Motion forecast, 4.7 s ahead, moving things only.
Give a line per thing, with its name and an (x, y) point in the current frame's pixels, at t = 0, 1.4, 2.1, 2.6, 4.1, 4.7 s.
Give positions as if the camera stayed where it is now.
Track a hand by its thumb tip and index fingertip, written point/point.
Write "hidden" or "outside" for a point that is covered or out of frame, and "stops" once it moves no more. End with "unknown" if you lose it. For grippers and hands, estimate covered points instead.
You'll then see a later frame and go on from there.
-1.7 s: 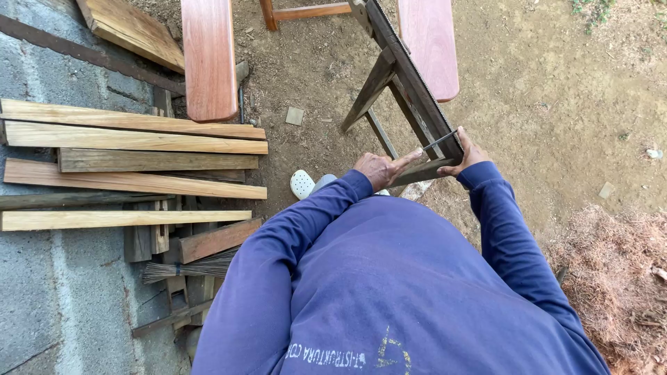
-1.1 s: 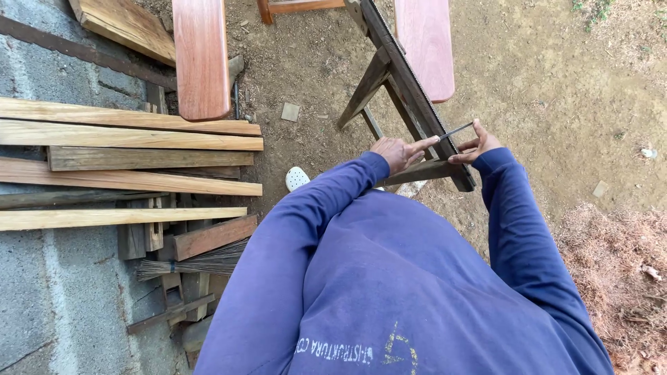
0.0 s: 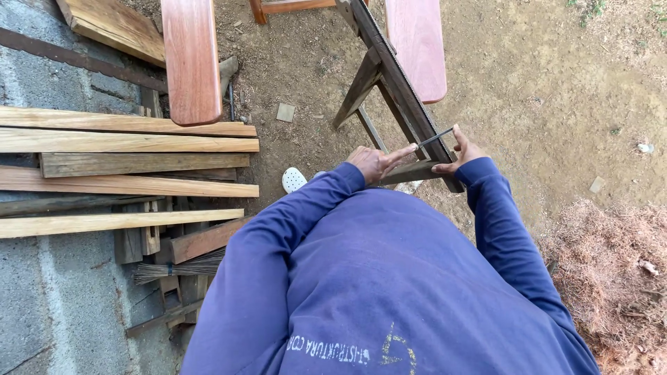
metal file with wooden handle: (419, 146) (421, 134) (434, 137) (426, 143) (413, 145) (436, 124)
left hand: (398, 164)/(414, 145) (403, 154)/(416, 134) (417, 154)/(431, 136) (398, 161)/(423, 139) (393, 162)/(410, 143) (428, 133)/(439, 118)
right hand: (434, 172)/(460, 124) (432, 162)/(457, 113) (442, 165)/(474, 119) (434, 169)/(462, 125) (428, 169)/(452, 123) (435, 157)/(467, 120)

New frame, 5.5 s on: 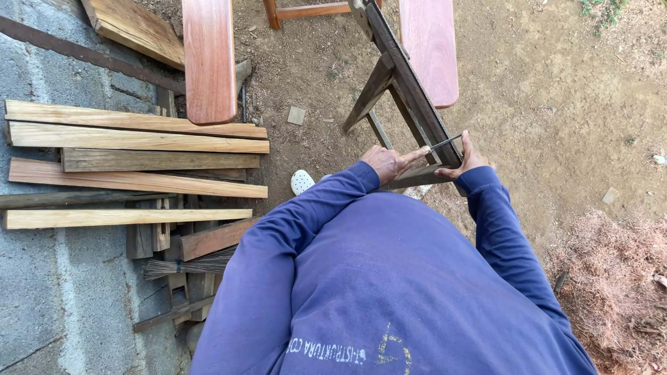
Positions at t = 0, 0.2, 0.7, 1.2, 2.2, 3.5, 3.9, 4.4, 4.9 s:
metal file with wooden handle: (429, 149) (427, 150) (435, 149) (436, 151) (438, 147) (424, 147) (421, 141) (415, 137) (398, 102)
left hand: (412, 165)/(428, 147) (411, 178)/(425, 149) (416, 168)/(434, 148) (414, 166)/(432, 147) (424, 162)/(439, 145) (409, 167)/(420, 145) (402, 157)/(416, 135) (393, 147)/(411, 128) (371, 118)/(389, 98)
right hand: (436, 175)/(468, 131) (434, 176)/(464, 131) (440, 177)/(473, 132) (442, 179)/(472, 133) (440, 176)/(477, 131) (436, 169)/(461, 127) (428, 163)/(461, 122) (420, 161)/(454, 126) (398, 154)/(443, 134)

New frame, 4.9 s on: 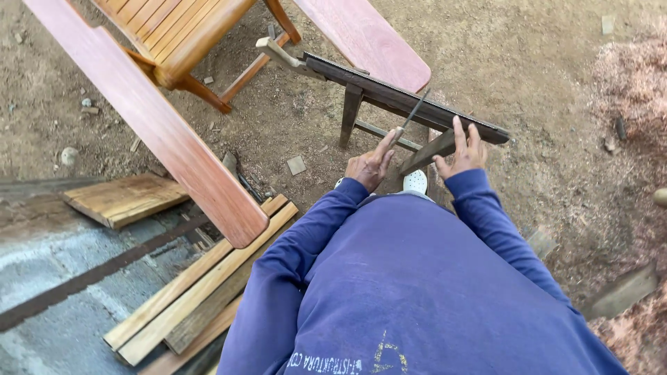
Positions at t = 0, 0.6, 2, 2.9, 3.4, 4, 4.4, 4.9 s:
metal file with wooden handle: (402, 127) (397, 128) (408, 135) (388, 152) (388, 156) (392, 158) stops
left hand: (393, 155)/(393, 130) (387, 153)/(389, 128) (392, 132)/(389, 112) (414, 111)/(407, 110) (414, 123)/(406, 120) (420, 129)/(412, 126) (426, 125)/(416, 120) (430, 132)/(423, 131)
right hand: (434, 158)/(458, 116) (407, 154)/(402, 149) (404, 144)/(393, 149) (381, 162)/(373, 164) (380, 170)/(372, 166) (378, 176)/(372, 174) stops

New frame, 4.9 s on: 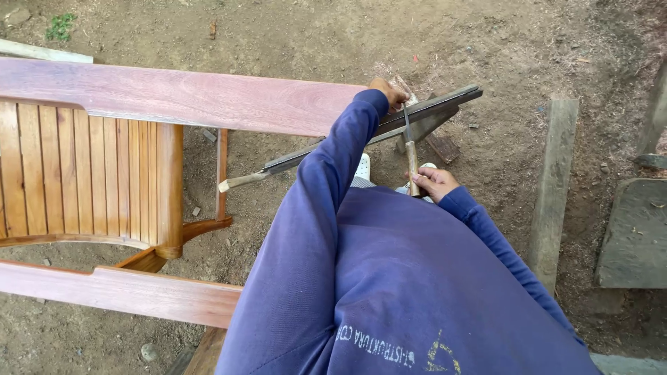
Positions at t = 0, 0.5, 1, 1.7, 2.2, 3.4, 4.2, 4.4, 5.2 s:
metal file with wooden handle: (410, 144) (408, 139) (413, 144) (410, 142) (406, 120) (411, 143) (407, 130) (406, 119) (406, 115)
left hand: (410, 97)/(404, 101) (406, 88)/(400, 94) (408, 98)/(398, 105) (402, 99)/(387, 101) (396, 71)/(382, 71) (404, 99)/(391, 105) (402, 89)/(389, 92) (398, 74)/(383, 72) (401, 67)/(392, 74)
right hand: (414, 175)/(404, 175) (413, 167)/(403, 168) (420, 175)/(411, 175) (418, 171)/(409, 174) (413, 148)/(408, 150) (420, 173)/(412, 174) (414, 158)/(409, 164) (410, 144)/(406, 150) (412, 144)/(406, 148)

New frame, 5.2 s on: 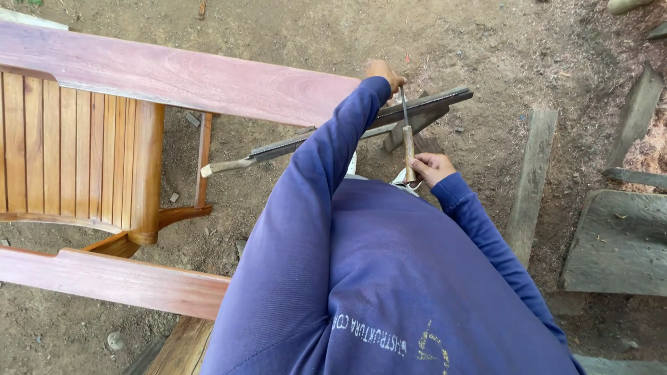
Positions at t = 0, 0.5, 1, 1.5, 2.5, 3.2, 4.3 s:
left hand: (406, 80)/(396, 86) (407, 91)/(393, 97) (398, 81)/(385, 76) (401, 97)/(388, 92) (395, 80)/(388, 76) (399, 92)/(387, 85) (408, 92)/(394, 91)

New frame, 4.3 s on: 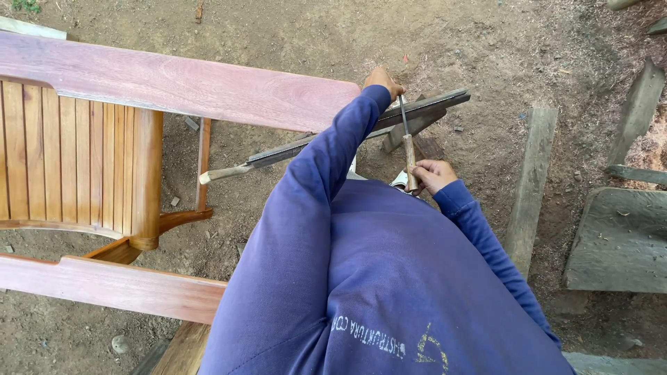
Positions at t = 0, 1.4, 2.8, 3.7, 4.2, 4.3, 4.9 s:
metal file with wooden handle: (406, 138) (407, 144) (401, 133) (398, 123) (401, 146) (400, 138) (403, 135)
left hand: (406, 90)/(391, 90) (400, 101)/(387, 94) (397, 85)/(382, 81) (390, 76)/(374, 70) (400, 98)/(384, 93) (403, 89)/(385, 89) (400, 91)/(383, 90)
right hand: (412, 168)/(406, 171) (413, 172)/(408, 180) (403, 159)/(401, 168) (406, 147)/(399, 155) (405, 175)/(404, 183) (401, 166)/(400, 174) (408, 162)/(407, 171)

